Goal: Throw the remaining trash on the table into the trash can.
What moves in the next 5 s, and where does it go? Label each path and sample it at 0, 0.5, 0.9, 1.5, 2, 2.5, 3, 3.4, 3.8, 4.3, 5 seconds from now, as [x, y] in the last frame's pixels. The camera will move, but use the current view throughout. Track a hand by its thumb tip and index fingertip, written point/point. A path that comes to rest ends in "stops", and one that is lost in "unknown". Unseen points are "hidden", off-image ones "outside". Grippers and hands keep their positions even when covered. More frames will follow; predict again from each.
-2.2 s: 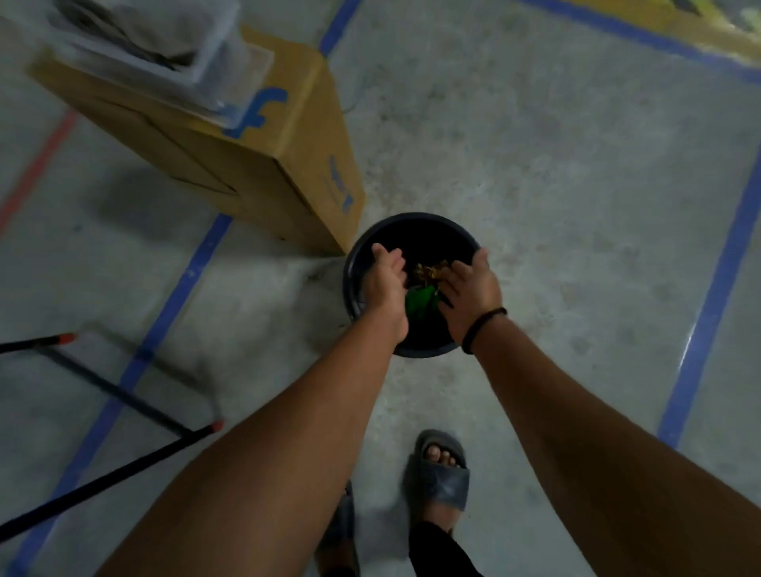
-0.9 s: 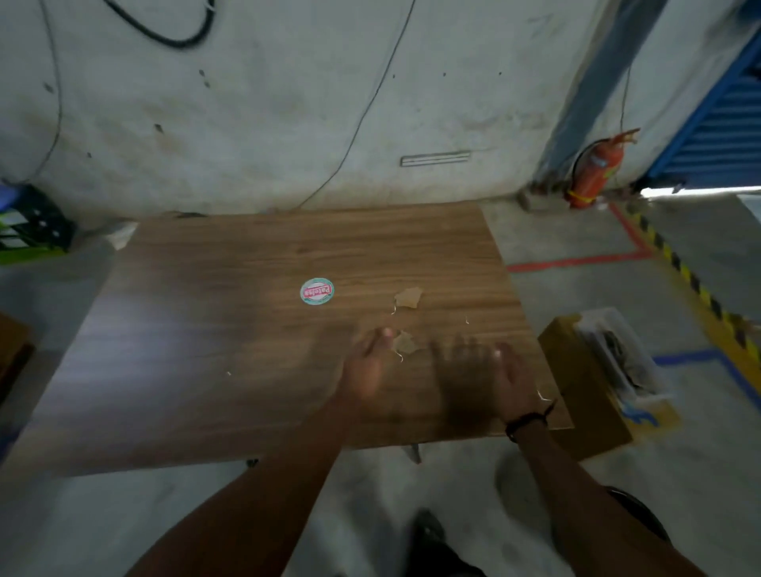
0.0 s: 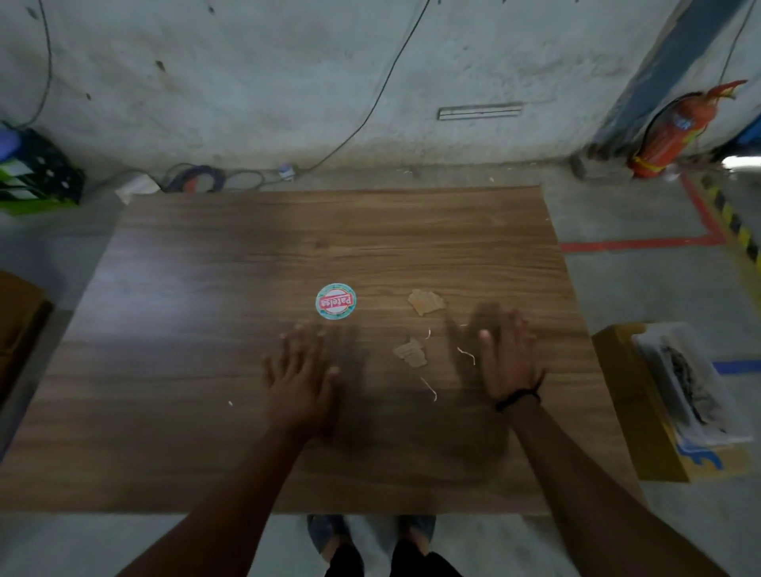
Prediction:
small brown cardboard scraps: [419, 326] [377, 299] [377, 362] [375, 371] [325, 351] [349, 374] [347, 374] [347, 374] [359, 379] [485, 408] outside
left hand: [333, 369]/[316, 332] [310, 355]/[280, 335] [274, 306]/[255, 291] [287, 370]/[283, 340] [299, 376]/[291, 345] [333, 357]/[340, 335] [326, 347]/[337, 336] [352, 359]/[360, 342] [365, 358]/[370, 339] [488, 357]/[491, 331] outside
right hand: [485, 331]/[506, 315] [377, 333]/[397, 305] [337, 278]/[347, 257] [393, 348]/[394, 326] [329, 359]/[339, 339] [375, 347]/[373, 339] [376, 354]/[369, 342] [360, 356]/[356, 344] [365, 358]/[367, 340] [489, 363]/[493, 334] outside

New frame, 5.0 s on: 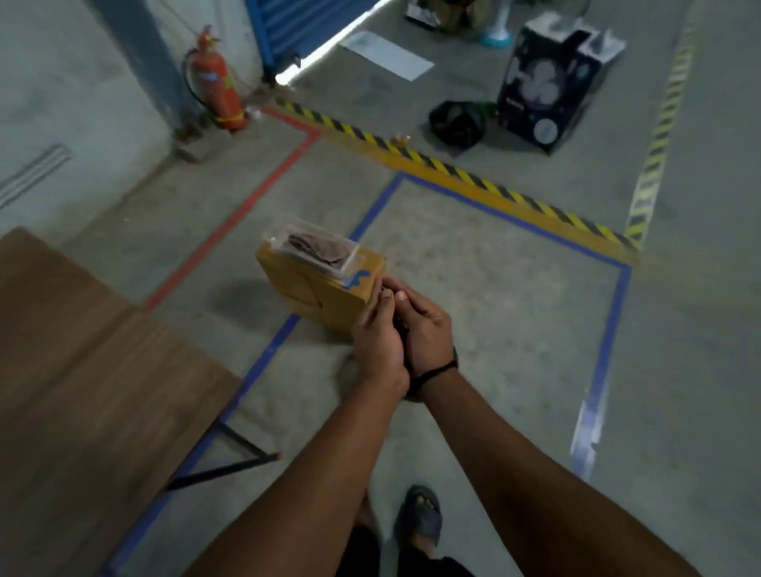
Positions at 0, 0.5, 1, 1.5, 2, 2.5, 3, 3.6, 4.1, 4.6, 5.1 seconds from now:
small brown cardboard scraps: [318, 378] [435, 337] hidden hidden hidden hidden hidden hidden hidden hidden hidden
left hand: [393, 293]/[390, 279] [433, 322]/[434, 316] [390, 338]/[404, 342] [382, 339]/[405, 334] [336, 314]/[366, 308] outside outside outside outside outside outside
right hand: [392, 299]/[384, 282] [436, 326]/[433, 319] [450, 341]/[437, 341] [432, 329]/[430, 326] [421, 292]/[415, 292] outside outside outside outside outside outside

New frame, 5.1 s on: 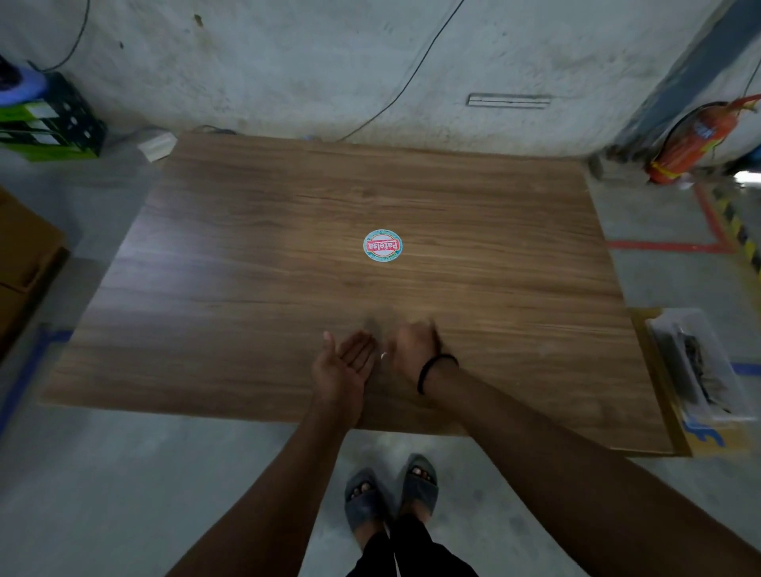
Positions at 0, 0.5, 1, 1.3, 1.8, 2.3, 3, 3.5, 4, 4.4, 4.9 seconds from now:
short white string: [384, 356] [413, 351] [410, 354] [405, 346] [429, 341] [532, 355] outside [660, 560] hidden hidden hidden
left hand: [330, 332]/[366, 336] [357, 332]/[379, 338] [343, 333]/[370, 337] [346, 334]/[372, 338] [358, 331]/[380, 337] [477, 334]/[505, 337] outside [646, 528]/[642, 532] [707, 556]/[710, 563] [694, 504]/[690, 525] [750, 461]/outside
right hand: [389, 343]/[388, 352] [425, 354]/[420, 355] [411, 355]/[406, 359] [416, 343]/[407, 340] [426, 338]/[422, 344] [526, 354]/[532, 351] outside [661, 565]/[659, 558] [692, 558]/[675, 551] [676, 543]/[670, 531] outside

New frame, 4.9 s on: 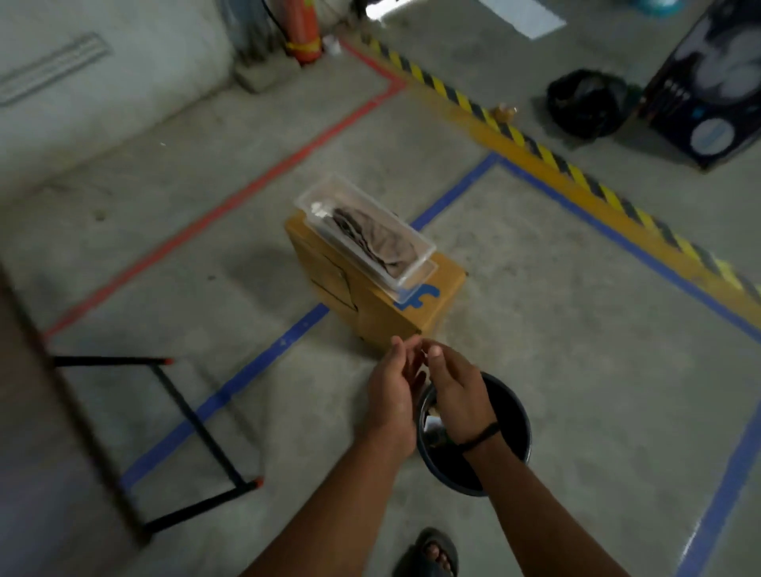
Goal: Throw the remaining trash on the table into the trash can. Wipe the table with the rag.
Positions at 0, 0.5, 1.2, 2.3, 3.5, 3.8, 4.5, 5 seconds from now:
grey-brown rag: [375, 240] [375, 240] [375, 240] [371, 237] [350, 227] [341, 199] outside outside
left hand: [399, 337]/[429, 338] outside outside [114, 341]/[93, 315] [111, 344]/[103, 320] [107, 344]/[96, 318] outside outside

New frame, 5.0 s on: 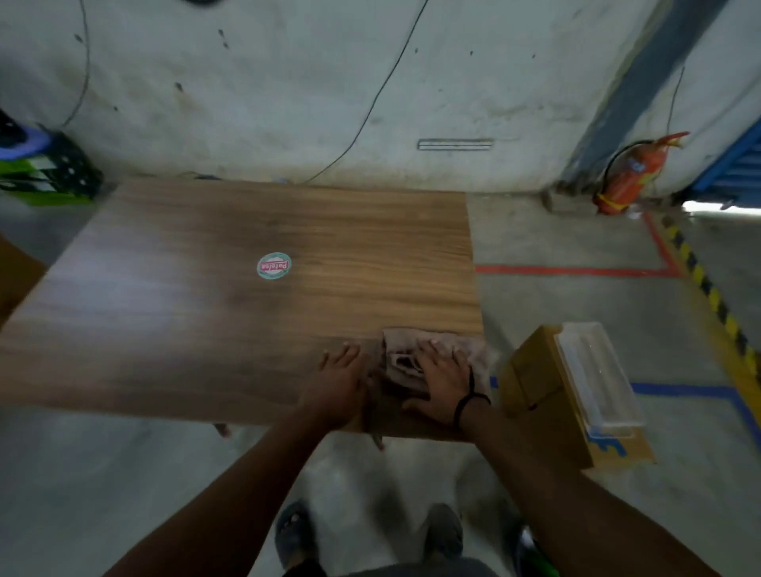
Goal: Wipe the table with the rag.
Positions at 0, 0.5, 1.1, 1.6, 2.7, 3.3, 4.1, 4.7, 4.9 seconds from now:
grey-brown rag: [430, 362] [353, 382] [448, 396] [433, 367] [372, 322] [422, 302] [392, 293] [437, 279] [450, 275]
left hand: [367, 375]/[365, 348] [266, 381]/[267, 361] [274, 375]/[275, 349] [274, 373]/[275, 346] [275, 372]/[276, 344] [276, 371]/[277, 343] [310, 309]/[306, 300] [340, 287]/[336, 271] [340, 287]/[336, 270]
right hand: [402, 398]/[414, 346] [337, 407]/[340, 386] [419, 418]/[430, 392] [419, 378]/[426, 352] [355, 331]/[363, 312] [403, 317]/[410, 298] [374, 313]/[374, 298] [431, 296]/[429, 276] [432, 292]/[433, 274]

